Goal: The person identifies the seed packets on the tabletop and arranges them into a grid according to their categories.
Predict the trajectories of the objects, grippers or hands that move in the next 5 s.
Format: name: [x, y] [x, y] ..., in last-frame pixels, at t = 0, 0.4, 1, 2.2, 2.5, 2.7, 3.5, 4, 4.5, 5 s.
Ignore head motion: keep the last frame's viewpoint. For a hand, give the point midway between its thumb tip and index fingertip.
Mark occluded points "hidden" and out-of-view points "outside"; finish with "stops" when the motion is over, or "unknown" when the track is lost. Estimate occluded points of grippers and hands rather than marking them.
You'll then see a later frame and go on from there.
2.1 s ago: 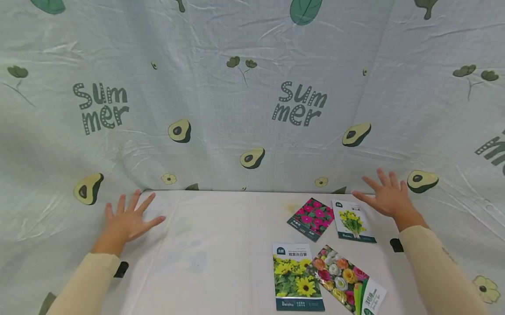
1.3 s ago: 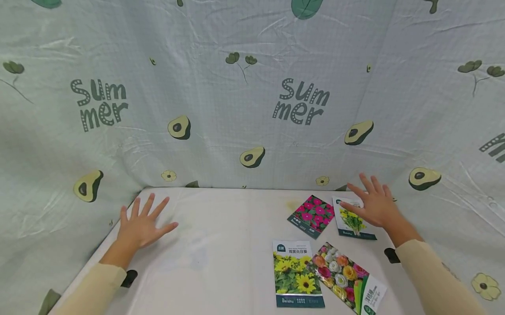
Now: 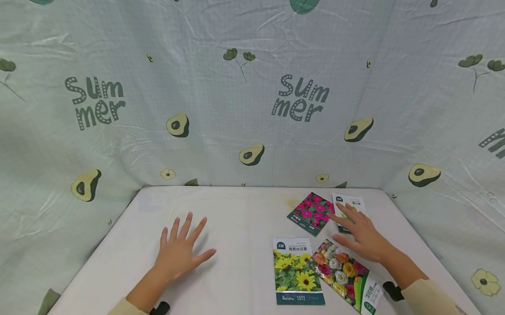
left hand: [207, 234] [222, 241] [245, 249] [292, 270] [302, 270] unknown
right hand: [327, 227] [323, 238] [320, 252] [318, 269] [316, 269] stops

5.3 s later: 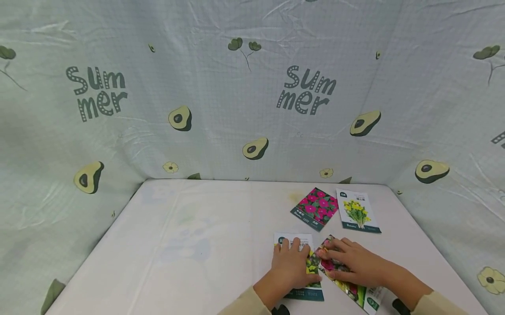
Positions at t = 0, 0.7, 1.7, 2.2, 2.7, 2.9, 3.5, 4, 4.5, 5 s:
yellow sunflower seed packet: [298, 266] [296, 267] [287, 270] [283, 271] [277, 271] [274, 273] [267, 272] [262, 272] [258, 273] [253, 272]
left hand: [312, 264] [310, 264] [303, 268] [298, 269] [293, 270] [291, 270] [285, 271] [279, 271] [274, 271] [269, 270]

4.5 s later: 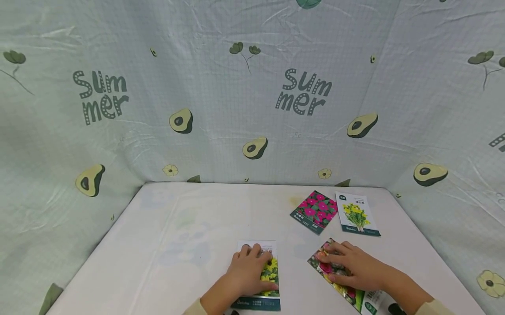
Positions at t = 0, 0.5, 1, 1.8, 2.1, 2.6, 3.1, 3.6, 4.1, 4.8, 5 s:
yellow sunflower seed packet: [256, 275] [252, 274] [247, 274] [240, 273] [237, 273] [233, 272] stops
multicolored lisianthus seed packet: [346, 275] [346, 275] [346, 275] [346, 275] [346, 275] [346, 275] [345, 275] [342, 275] [339, 276] [331, 278] [329, 277]
left hand: [273, 273] [268, 272] [262, 271] [256, 272] [253, 272] [248, 271] stops
right hand: [317, 266] [317, 265] [317, 266] [318, 266] [318, 266] [317, 265] [317, 265] [315, 264] [312, 264] [306, 266] [303, 266]

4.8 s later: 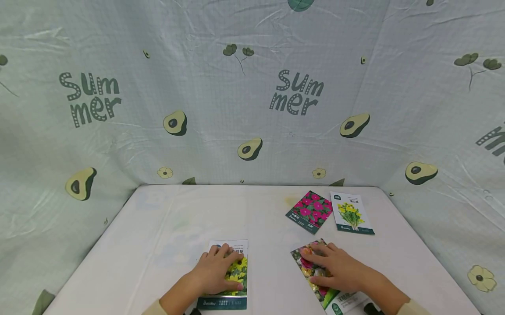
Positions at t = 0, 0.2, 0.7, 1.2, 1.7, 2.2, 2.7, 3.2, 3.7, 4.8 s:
multicolored lisianthus seed packet: [327, 277] [324, 276] [319, 277] [313, 277] [310, 276] [306, 276] [302, 276] [298, 275] [295, 275] [289, 274]
right hand: [301, 266] [299, 266] [295, 266] [289, 264] [287, 264] [284, 263] [280, 263] [276, 262] [273, 261] [268, 263]

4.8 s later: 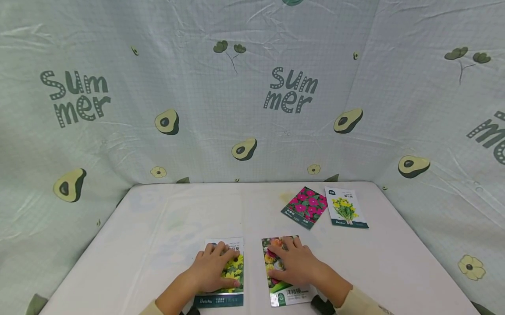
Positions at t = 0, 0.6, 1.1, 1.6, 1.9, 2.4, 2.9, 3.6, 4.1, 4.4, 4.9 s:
right hand: [264, 260] [263, 260] [258, 261] [257, 260] [257, 260] [256, 260] [256, 259] [257, 254] [264, 240] [270, 232] [277, 220]

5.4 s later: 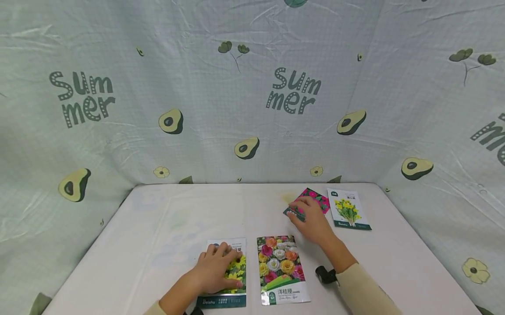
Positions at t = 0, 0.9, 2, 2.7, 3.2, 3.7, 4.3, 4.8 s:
right hand: [285, 211] [296, 193] [300, 198] [298, 200] stops

